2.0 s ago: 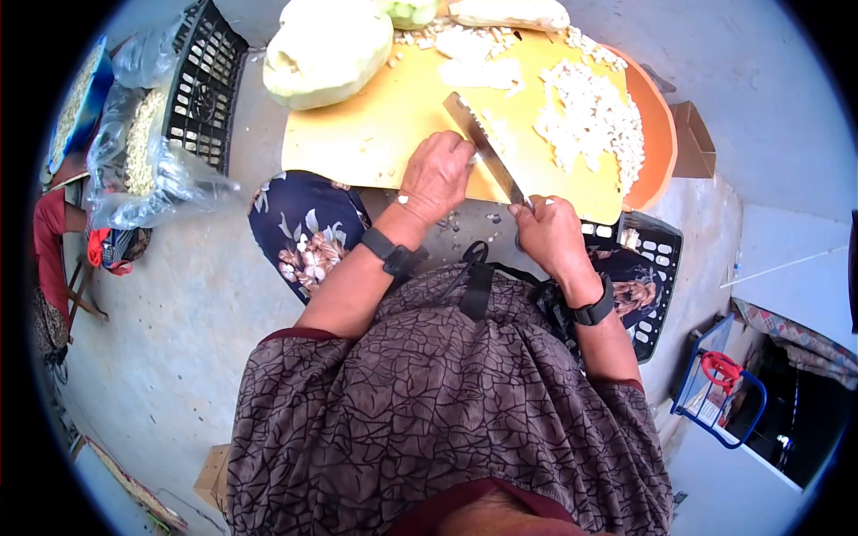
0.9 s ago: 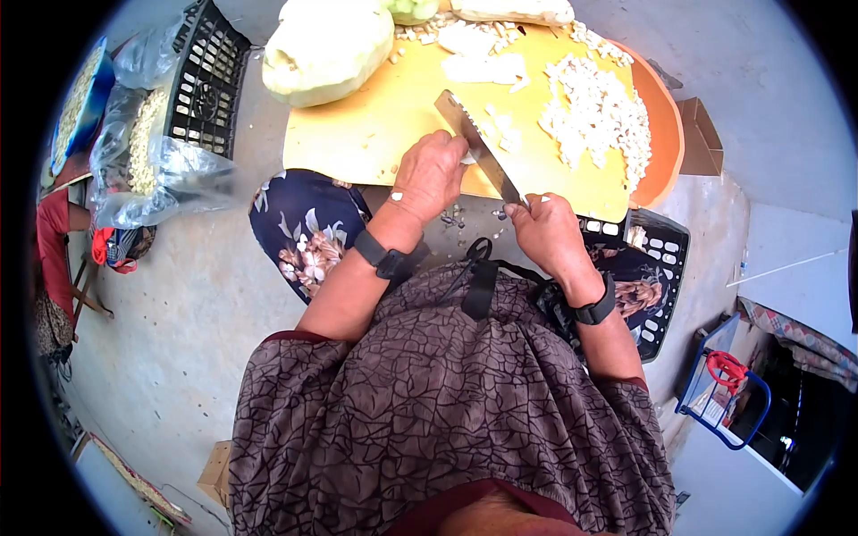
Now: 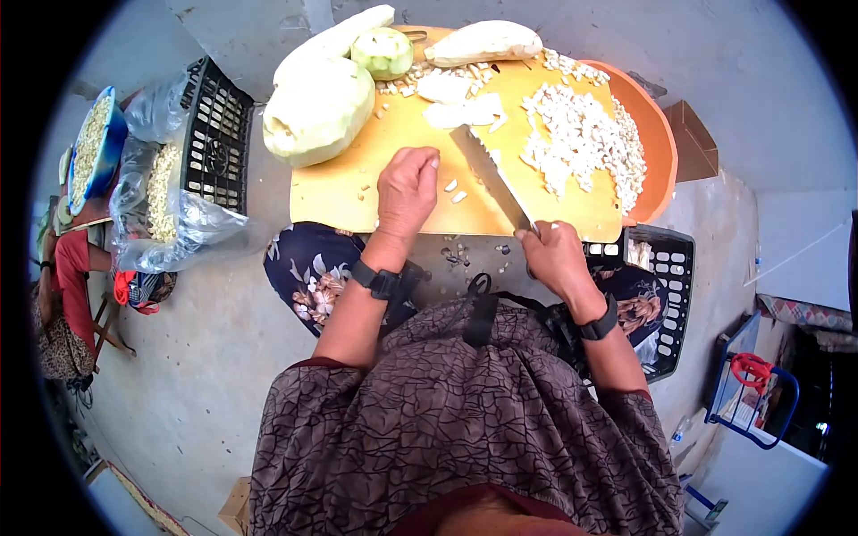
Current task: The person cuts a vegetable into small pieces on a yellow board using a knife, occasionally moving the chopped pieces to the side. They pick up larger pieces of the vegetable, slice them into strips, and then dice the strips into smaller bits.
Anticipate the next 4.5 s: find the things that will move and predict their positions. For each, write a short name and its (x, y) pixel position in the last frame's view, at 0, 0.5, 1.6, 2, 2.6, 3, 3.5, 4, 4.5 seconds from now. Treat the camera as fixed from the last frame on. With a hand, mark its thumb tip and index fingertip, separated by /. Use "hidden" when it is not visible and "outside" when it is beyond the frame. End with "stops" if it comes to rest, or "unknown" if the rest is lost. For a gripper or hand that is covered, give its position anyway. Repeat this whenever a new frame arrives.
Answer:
steel cleaver knife: (492, 177) (502, 181) (548, 163) (530, 170) (526, 175) (516, 172) (498, 188) (493, 197) (486, 191)
white vegetable slice: (445, 115) (462, 112) (457, 161) (470, 179) (474, 184) (484, 191) (488, 190) (486, 197) (483, 190)
left hand: (432, 162)/(435, 157) (436, 131)/(456, 117) (447, 178)/(440, 154) (459, 194)/(469, 166) (460, 200)/(478, 174) (469, 208)/(485, 190) (473, 199)/(480, 191) stops
right hand: (518, 236)/(531, 245) (533, 233)/(543, 241) (563, 211)/(570, 223) (547, 219)/(553, 229) (546, 219)/(556, 227) (540, 224)/(547, 233) (531, 234)/(541, 238) (536, 244)/(545, 242) (535, 236)/(537, 240)

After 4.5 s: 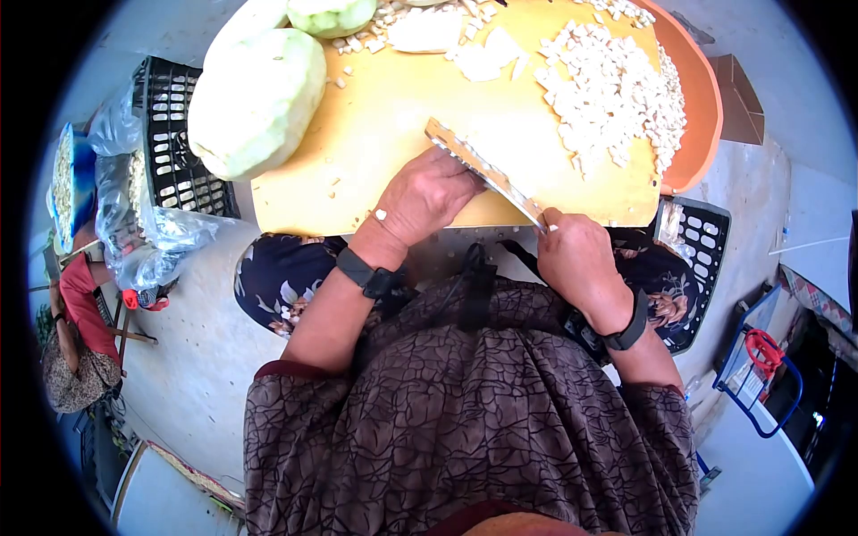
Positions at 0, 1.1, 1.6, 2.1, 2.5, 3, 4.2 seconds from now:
steel cleaver knife: (485, 170) (474, 157) (480, 174) (465, 157) (466, 169) (497, 134) (523, 162)
left hand: (470, 186)/(480, 178) (461, 191)/(472, 183) (454, 191)/(468, 183) (454, 193)/(469, 183) (449, 193)/(463, 183) (459, 196)/(471, 177) (489, 191)/(486, 168)
right hand: (548, 233)/(550, 238) (526, 214)/(534, 219) (532, 232)/(545, 243) (518, 216)/(528, 225) (520, 229)/(534, 236) (534, 214)/(545, 225) (546, 238)/(561, 251)

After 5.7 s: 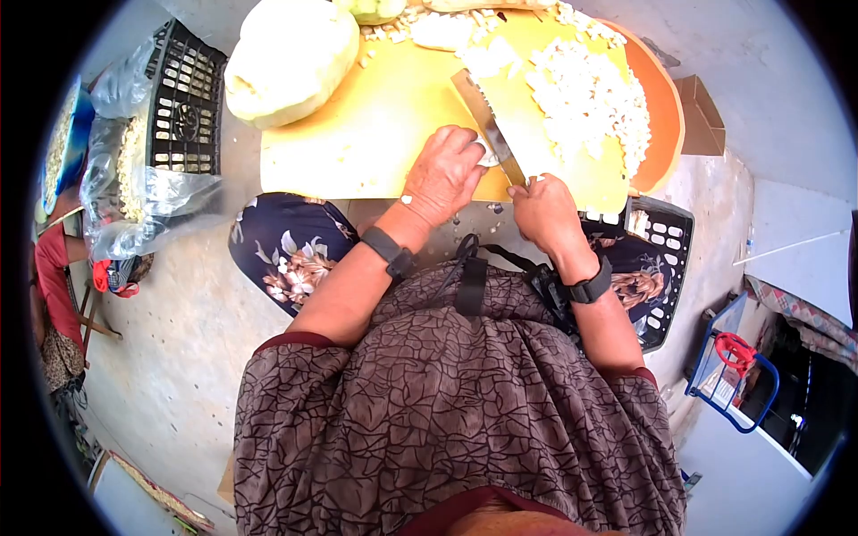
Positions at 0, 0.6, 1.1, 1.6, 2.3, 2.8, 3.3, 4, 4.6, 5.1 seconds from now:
steel cleaver knife: (488, 126) (479, 135) (492, 114) (476, 141) (482, 124) (487, 148) (553, 122) (551, 123) (547, 126) (509, 142)
white vegetable slice: (501, 52) (501, 52) (501, 52) (501, 52) (501, 52) (501, 52) (502, 48) (520, 69) (493, 158) (494, 156)
left hand: (479, 168)/(480, 153) (470, 170)/(473, 156) (466, 165)/(469, 154) (456, 161)/(461, 154) (459, 159)/(467, 153) (423, 77)/(427, 65) (488, 64)/(500, 55) (504, 69)/(518, 61) (475, 165)/(487, 159) (475, 167)/(487, 159)
right hand: (513, 189)/(523, 202) (507, 199)/(519, 206) (515, 181)/(523, 194) (506, 204)/(521, 215) (508, 187)/(520, 198) (521, 207)/(531, 218) (564, 179)/(569, 189) (563, 179)/(569, 188) (563, 181)/(570, 188) (545, 197)/(552, 207)

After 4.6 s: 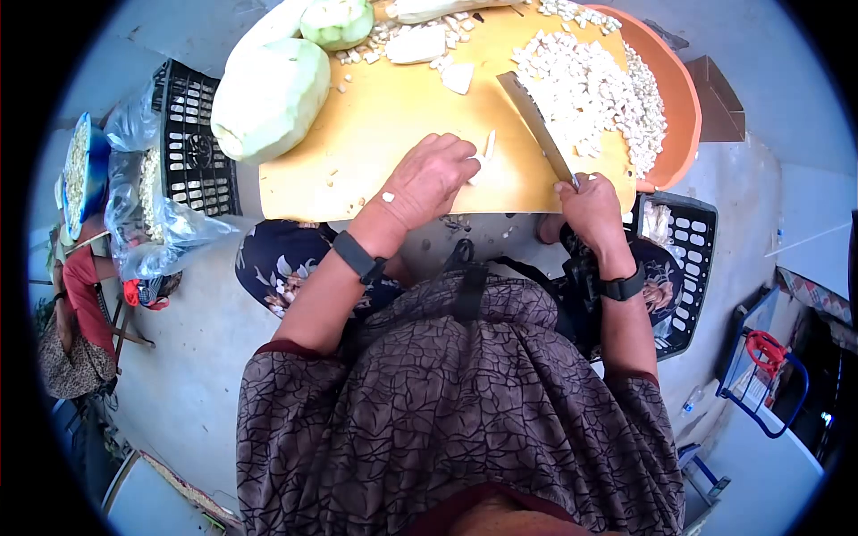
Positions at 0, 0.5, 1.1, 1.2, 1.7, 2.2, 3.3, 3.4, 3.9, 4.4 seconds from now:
steel cleaver knife: (536, 127) (491, 151) (501, 144) (492, 152) (478, 167) (468, 158) (451, 167) (445, 163) (458, 153) (487, 157)
left hand: (458, 178)/(470, 171) (459, 180)/(470, 171) (463, 186)/(469, 176) (462, 186)/(468, 178) (459, 185)/(465, 179) (455, 185)/(463, 180) (450, 194)/(461, 184) (451, 193)/(463, 183) (453, 189)/(463, 184) (412, 159)/(421, 148)
right hand: (558, 185)/(567, 192) (532, 206)/(542, 215) (534, 208)/(544, 217) (529, 210)/(539, 220) (526, 217)/(535, 220) (517, 209)/(529, 219) (503, 214)/(513, 217) (499, 211)/(510, 214) (504, 205)/(513, 213) (528, 214)/(540, 223)

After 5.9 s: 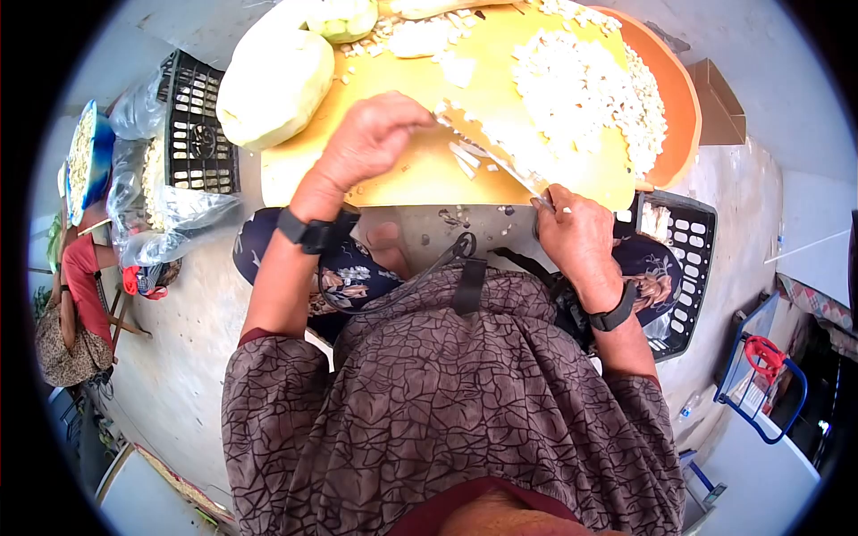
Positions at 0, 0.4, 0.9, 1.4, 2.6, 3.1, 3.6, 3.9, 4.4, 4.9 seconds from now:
steel cleaver knife: (488, 155) (466, 185) (462, 204) (547, 143) (520, 137) (508, 133) (491, 139) (489, 141) (489, 127) (479, 138)
white vegetable slice: (465, 158) (467, 150) (491, 159) (453, 121) (479, 151) (483, 154) (485, 150) (484, 151) (482, 152) (477, 154)
left hand: (406, 130)/(425, 123) (459, 144)/(481, 120) (476, 162)/(498, 157) (438, 125)/(458, 114) (473, 159)/(482, 133) (469, 161)/(482, 146) (470, 159)/(476, 150) (467, 162)/(472, 153) (461, 159)/(472, 152) (460, 161)/(467, 155)
right hand: (540, 206)/(553, 207) (541, 220)/(549, 205) (541, 238)/(541, 205) (571, 209)/(569, 221) (541, 198)/(547, 210) (530, 197)/(538, 213) (514, 206)/(525, 223) (512, 206)/(523, 223) (505, 189)/(513, 203) (501, 206)/(515, 221)

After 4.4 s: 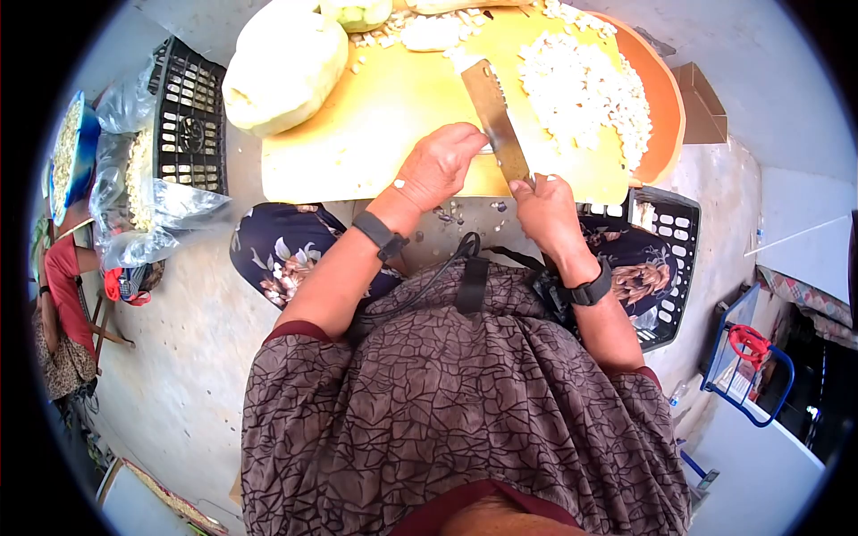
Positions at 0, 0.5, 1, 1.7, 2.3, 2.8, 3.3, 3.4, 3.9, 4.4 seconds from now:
steel cleaver knife: (496, 122) (490, 132) (482, 113) (509, 140) (538, 129) (527, 129) (517, 136) (514, 139) (512, 131) (494, 143)
white vegetable slice: (466, 62) (466, 62) (466, 62) (466, 62) (483, 89) (486, 126) (477, 145) (476, 146) (481, 151) (483, 155)
left hand: (470, 153)/(480, 145) (468, 155)/(476, 149) (470, 155)/(478, 148) (435, 62)/(444, 53) (472, 102)/(482, 85) (474, 145)/(483, 120) (459, 154)/(472, 143) (459, 155)/(471, 143) (463, 161)/(472, 152) (466, 163)/(473, 156)
right hand: (512, 182)/(518, 197) (510, 198)/(522, 213) (498, 180)/(510, 193) (542, 195)/(551, 205) (550, 184)/(549, 197) (545, 189)/(550, 196) (543, 192)/(551, 198) (542, 194)/(551, 198) (537, 194)/(543, 199) (527, 202)/(535, 207)

